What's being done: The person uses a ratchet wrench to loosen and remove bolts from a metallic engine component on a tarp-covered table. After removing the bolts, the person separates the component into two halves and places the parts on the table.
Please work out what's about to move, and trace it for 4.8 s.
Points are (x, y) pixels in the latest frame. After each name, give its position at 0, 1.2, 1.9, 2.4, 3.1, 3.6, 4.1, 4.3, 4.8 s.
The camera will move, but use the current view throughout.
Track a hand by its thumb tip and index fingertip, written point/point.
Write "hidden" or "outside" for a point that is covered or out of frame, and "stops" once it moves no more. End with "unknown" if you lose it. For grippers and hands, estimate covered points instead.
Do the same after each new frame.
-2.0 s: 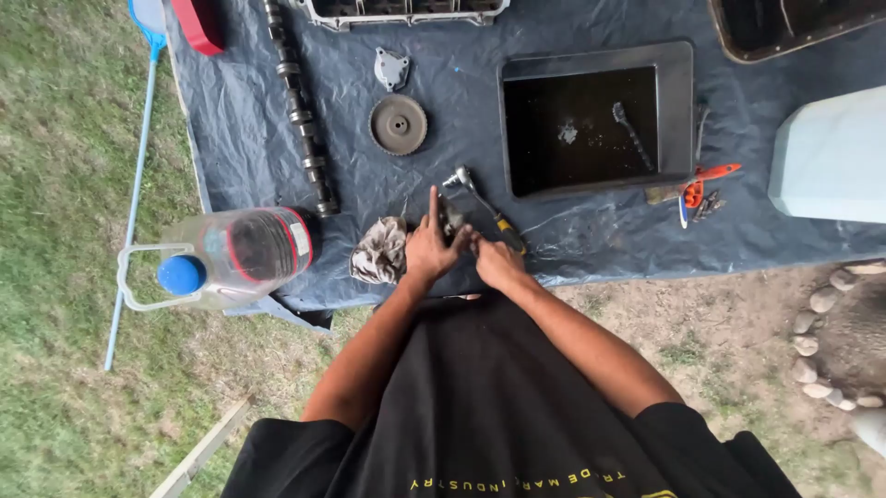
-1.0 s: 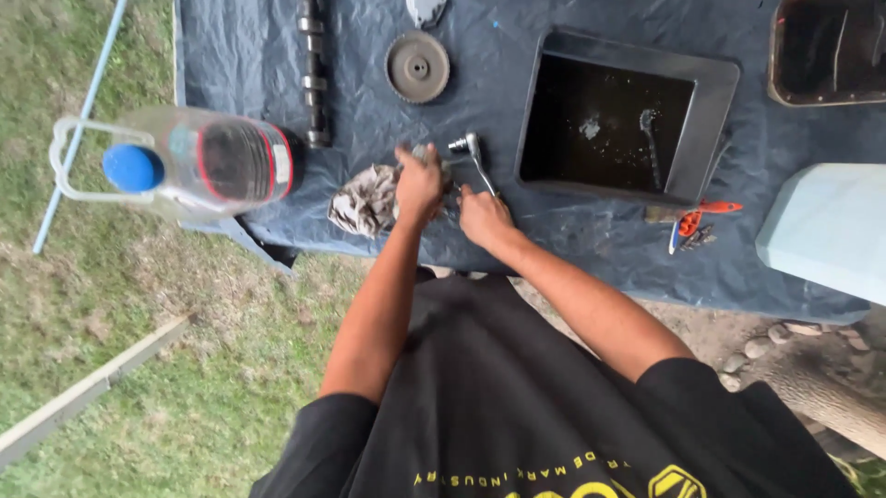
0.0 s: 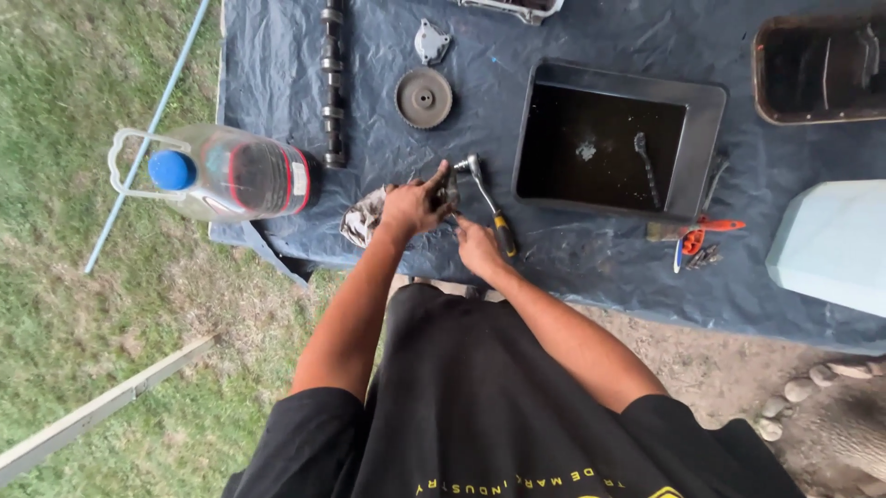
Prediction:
metal engine component: (443, 192) (453, 176) (453, 181) (448, 188) stops
small silver combination wrench: (455, 217) (461, 215) (450, 218) (477, 212) (464, 216) (466, 212) stops
left hand: (453, 206)/(448, 165) (467, 174)/(459, 174) (454, 180)/(449, 180) (457, 185)/(452, 168) (446, 215)/(455, 172) (447, 217)/(441, 182) (456, 217)/(441, 184) (458, 215)/(442, 183) (453, 214)/(437, 164)
right hand: (458, 227)/(454, 217) (463, 222)/(458, 216) (451, 227)/(449, 218) (478, 226)/(480, 217) (464, 226)/(464, 215) (465, 226)/(468, 214) (466, 213)/(471, 207) stops

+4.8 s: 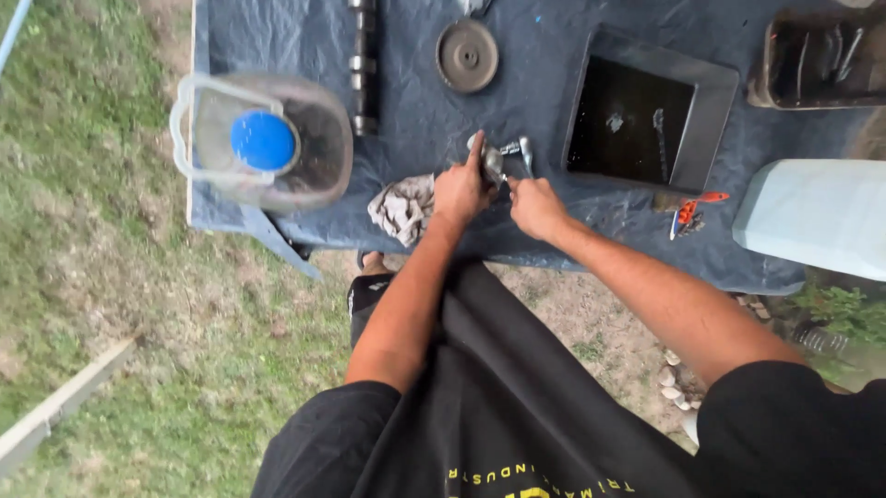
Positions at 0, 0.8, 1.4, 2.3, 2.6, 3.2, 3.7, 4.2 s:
small silver combination wrench: (508, 181) (505, 182) (533, 187) (514, 183) (515, 188) (510, 185) (511, 187) (520, 188)
right hand: (511, 195)/(510, 184) (513, 195)/(502, 174) (539, 194)/(530, 175) (525, 195)/(517, 188) (523, 196)/(517, 187) (516, 195)/(514, 193) (515, 194)/(513, 186) (529, 199)/(524, 193)

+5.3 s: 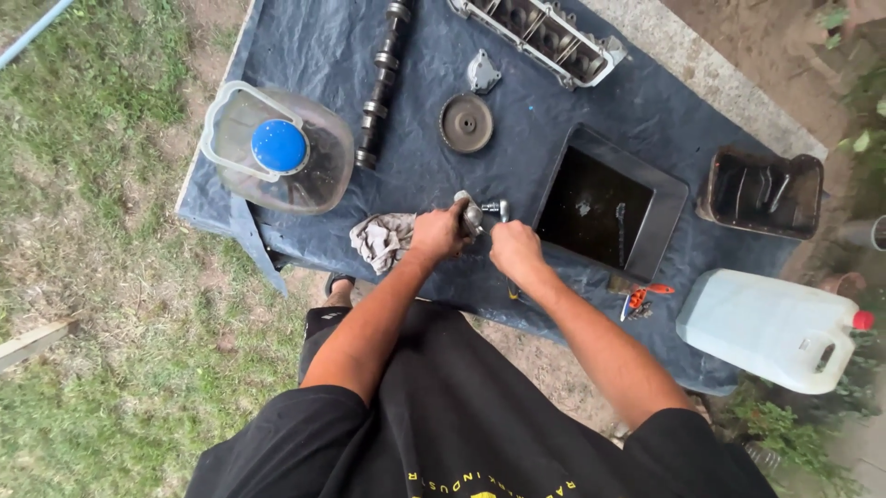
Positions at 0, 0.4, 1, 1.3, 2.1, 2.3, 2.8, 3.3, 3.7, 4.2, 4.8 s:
small silver combination wrench: (489, 232) (484, 234) (486, 235) (486, 236) (493, 242) (496, 239) (486, 237) (485, 242) (500, 251) (485, 238) (485, 239)

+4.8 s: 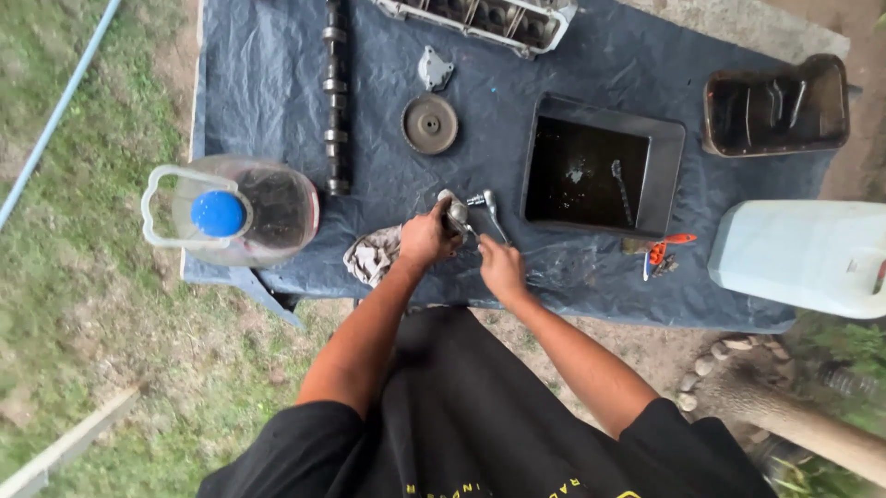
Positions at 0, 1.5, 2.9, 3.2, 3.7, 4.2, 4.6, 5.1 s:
small silver combination wrench: (476, 237) (472, 232) (417, 178) stops
ratchet wrench with yellow-black handle: (500, 230) (500, 230) hidden (494, 226) (498, 291) (509, 262) (515, 278) (509, 276)
left hand: (457, 240)/(447, 201) (459, 241)/(448, 201) (455, 243)/(446, 206) (455, 239)/(447, 201) (457, 243)/(458, 208) stops
right hand: (483, 246)/(480, 235) (488, 247)/(485, 255) (446, 190)/(440, 175) (486, 241)/(495, 212) (479, 278)/(486, 249) (486, 237)/(492, 223) (484, 240)/(492, 222) (479, 229)/(491, 228)

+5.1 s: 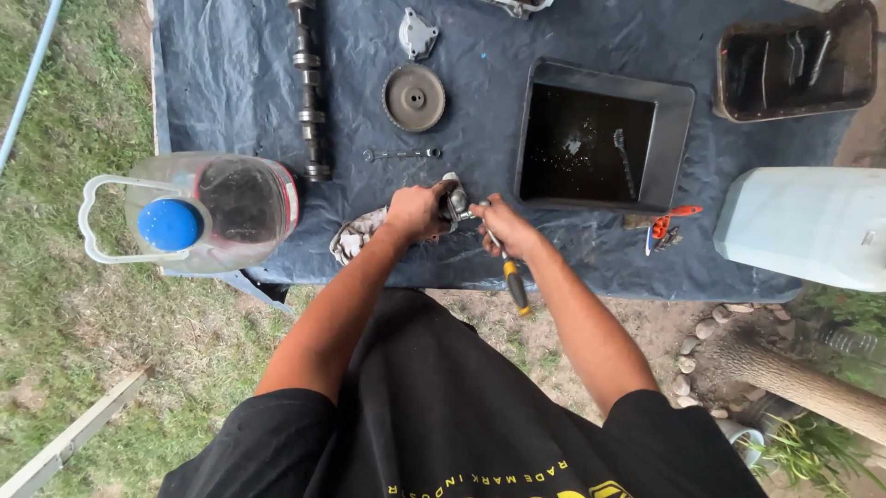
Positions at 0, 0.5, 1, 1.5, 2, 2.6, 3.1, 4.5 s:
ratchet wrench with yellow-black handle: (504, 257) (502, 267) (503, 261) (504, 265) (503, 256) (501, 268) (508, 262) (488, 269)
right hand: (472, 206)/(485, 204) (475, 211)/(482, 210) (466, 209)/(480, 217) (473, 211)/(481, 211) (467, 210)/(474, 222) (470, 210)/(481, 209) (470, 214)/(481, 206) (476, 213)/(480, 215)

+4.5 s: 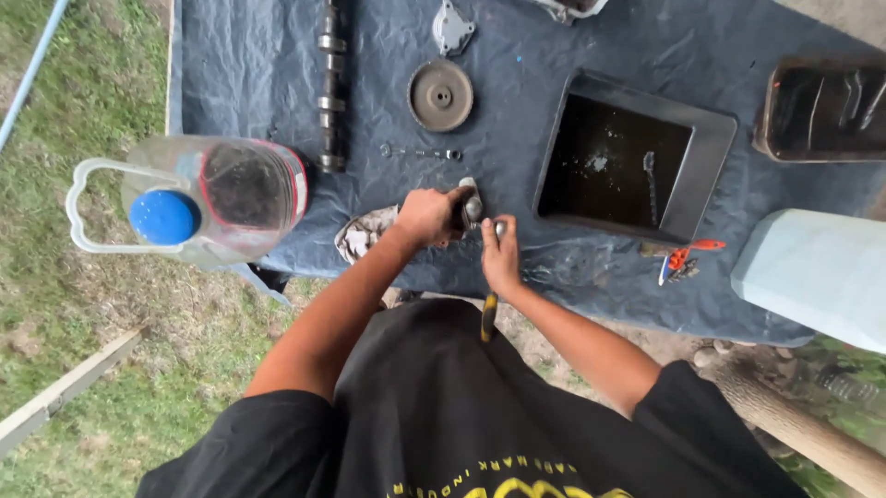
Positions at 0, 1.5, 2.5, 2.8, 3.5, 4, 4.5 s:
ratchet wrench with yellow-black handle: (494, 281) (512, 275) (513, 267) (517, 267) (509, 269) (508, 275) (510, 280)

